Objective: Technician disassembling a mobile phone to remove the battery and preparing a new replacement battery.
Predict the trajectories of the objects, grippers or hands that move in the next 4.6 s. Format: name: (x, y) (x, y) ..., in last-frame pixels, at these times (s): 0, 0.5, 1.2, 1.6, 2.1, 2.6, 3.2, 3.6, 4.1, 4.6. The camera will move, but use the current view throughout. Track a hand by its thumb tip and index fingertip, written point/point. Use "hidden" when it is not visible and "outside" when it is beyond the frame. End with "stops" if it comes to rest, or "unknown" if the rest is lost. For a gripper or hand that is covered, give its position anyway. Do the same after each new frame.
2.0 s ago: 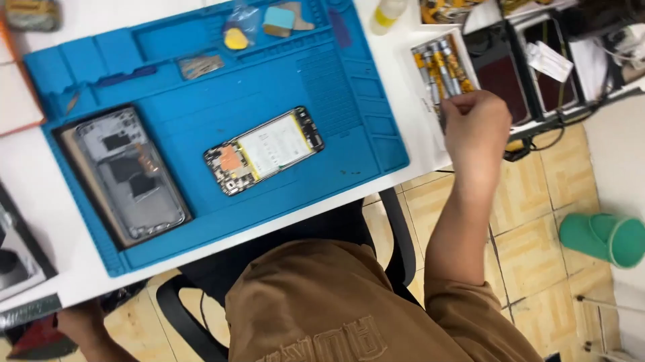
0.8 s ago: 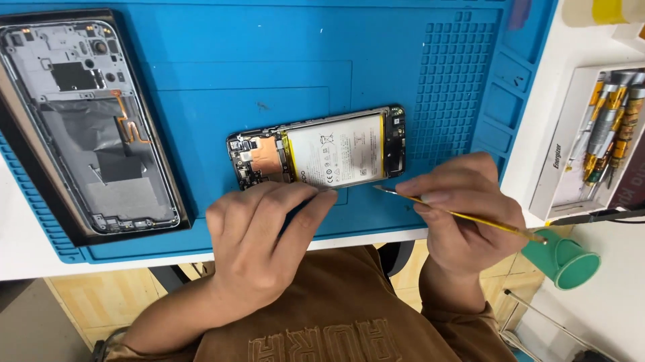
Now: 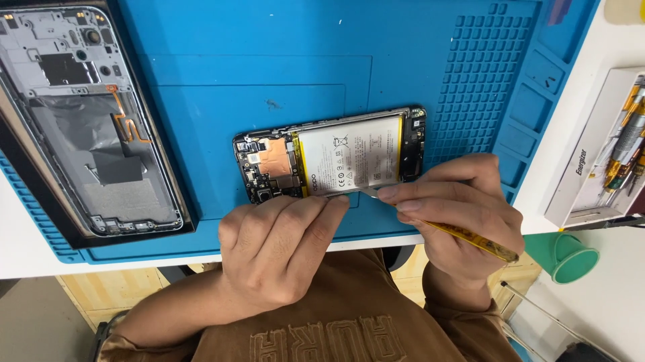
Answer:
opened phone chassis: (329, 157) (328, 161) (366, 160) (380, 152) (381, 157) (379, 162) (378, 165) (381, 163) (382, 170) (411, 179)
yellow-handled pry tool: (448, 227) (399, 272) (427, 273) (418, 303) (412, 310) (388, 285) (480, 276) (474, 264) (433, 298) (406, 275)
left hand: (328, 204)/(342, 196) (332, 225)/(343, 224) (307, 182)/(317, 191) (316, 171)/(328, 192) (313, 168)/(321, 195) (322, 173)/(327, 184) (303, 174)/(324, 192) (295, 173)/(321, 202) (291, 177)/(320, 207) (321, 182)/(375, 177)
right hand: (409, 209)/(405, 206) (383, 229)/(368, 223) (382, 240)/(379, 251) (393, 252)/(383, 259) (384, 259)/(380, 268) (373, 266)/(379, 259) (430, 254)/(431, 240) (421, 246)/(419, 233) (394, 260)/(401, 249) (397, 267)/(402, 248)

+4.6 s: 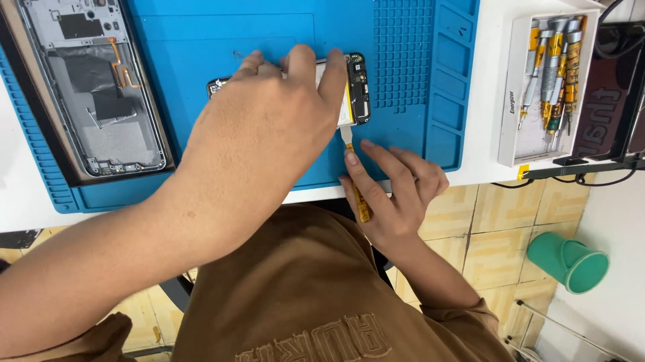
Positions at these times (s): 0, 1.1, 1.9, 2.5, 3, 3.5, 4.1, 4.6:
opened phone chassis: (348, 93) (338, 93) (314, 98) (317, 97) (315, 109) (302, 103) stops
white Oppo battery with yellow edges: (341, 101) (341, 101) (341, 101) (317, 92) (318, 87) (293, 22) (124, 297) (48, 269)
yellow-handled pry tool: (356, 181) (395, 197) (388, 184) (369, 183) (352, 148) (427, 190) (550, 103) hidden
left hand: (268, 85)/(309, 75) (311, 137)/(360, 91) (335, 102)/(349, 97) (317, 118)/(337, 100) (308, 142)/(331, 78) (286, 31)/(283, 29) (56, 333)/(77, 298) (12, 311)/(14, 299)
right hand: (347, 174)/(350, 157) (377, 181)/(376, 165) (369, 171)/(368, 157) (351, 171)/(355, 153) (347, 173)/(347, 145) (416, 188)/(414, 182) (574, 118)/(567, 106) (558, 53)/(542, 63)

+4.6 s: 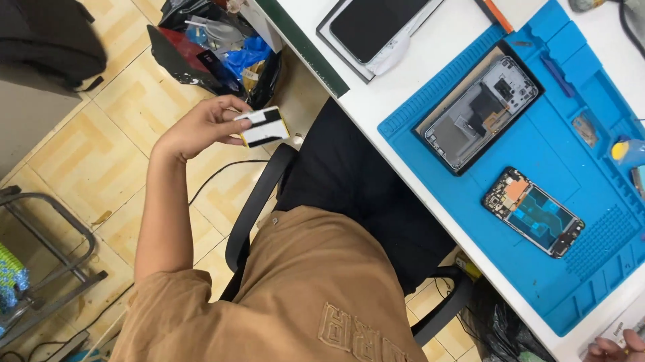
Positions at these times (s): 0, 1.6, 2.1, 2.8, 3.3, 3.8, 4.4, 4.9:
opened phone chassis: (532, 212) (532, 212) (532, 212) (532, 212) (536, 207) (614, 162) (631, 165) (590, 170)

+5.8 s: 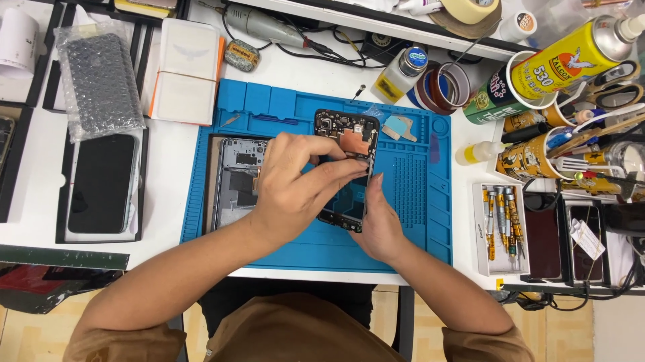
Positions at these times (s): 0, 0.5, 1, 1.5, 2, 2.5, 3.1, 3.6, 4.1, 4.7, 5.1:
opened phone chassis: (346, 170) (349, 170) (343, 171) (383, 155) (383, 160) (377, 163) (380, 157) (376, 159) (369, 159) (366, 160) (362, 160)
left hand: (358, 166)/(362, 164) (358, 167)/(362, 161) (359, 160)/(359, 156) (343, 149)/(339, 142) (349, 159)/(350, 147) (347, 156)/(349, 143) (349, 160)/(348, 145) (340, 153)/(341, 142) (335, 149)/(338, 143) stops
right hand: (377, 168)/(330, 163) (386, 174)/(338, 162) (378, 171)/(333, 160) (420, 159)/(344, 156) (416, 171)/(354, 148) (408, 175)/(345, 161) (413, 170)/(368, 141) (407, 173)/(379, 147) (397, 167)/(340, 155) (394, 167)/(336, 157) (393, 166)/(332, 165)

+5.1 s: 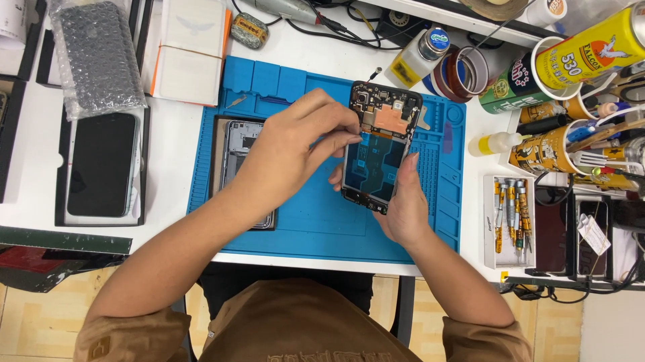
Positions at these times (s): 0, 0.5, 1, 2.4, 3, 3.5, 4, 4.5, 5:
opened phone chassis: (381, 148) (380, 144) (352, 150) (339, 189) (349, 189) (383, 248) stops
flat white packet: (192, 52) (192, 52) (192, 52) (192, 52) (200, 25) (361, 87) (373, 137) (380, 128) (337, 179)
orange battery box: (227, 40) (227, 40) (227, 40) (227, 40) (228, 37) (387, 103) (405, 138) (415, 132) (368, 161)
thin rubber band: (192, 51) (192, 51) (192, 51) (192, 51) (210, 55) (358, 122) (377, 154) (382, 158) hidden
left hand: (354, 134)/(357, 129) (358, 141)/(364, 125) (347, 140)/(348, 132) (132, 54)/(45, 27) (235, 75)/(169, 16) (360, 148)/(330, 103) (361, 146)/(358, 141) (365, 156)/(367, 148) (282, 73)/(280, 74)
right hand: (415, 155)/(347, 152) (421, 149)/(357, 140) (405, 153)/(347, 139) (344, 174)/(333, 153) (348, 184)/(363, 155) (379, 166)/(363, 120) (367, 163)/(352, 142) (370, 160)/(361, 138) (353, 202)/(325, 186)

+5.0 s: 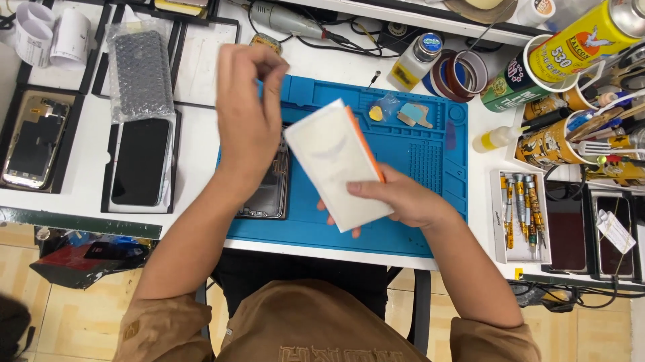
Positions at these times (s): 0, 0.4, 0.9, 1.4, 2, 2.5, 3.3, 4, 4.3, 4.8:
flat white packet: (338, 165) (339, 153) (251, 76) (245, 85) stops
orange battery box: (366, 149) (371, 137) (353, 149) (369, 137) (347, 144) (391, 136) (396, 136) (386, 143) (382, 143) (372, 140)
left hand: (283, 67)/(282, 69) (267, 71)/(271, 69) (212, 44)/(216, 43) (350, 128)/(334, 101) (368, 167)/(357, 123) (389, 207)/(411, 178) (385, 182)/(360, 126) (389, 195)/(356, 116) (385, 193)/(356, 119) (353, 160)/(352, 118)
right hand: (349, 180)/(326, 171) (345, 177)/(325, 159) (389, 145)/(326, 153) (404, 139)/(348, 127) (360, 165)/(356, 113) (396, 161)/(354, 128) (455, 172)/(379, 115) (458, 164)/(370, 115) (454, 171)/(374, 113) (380, 229)/(369, 135)

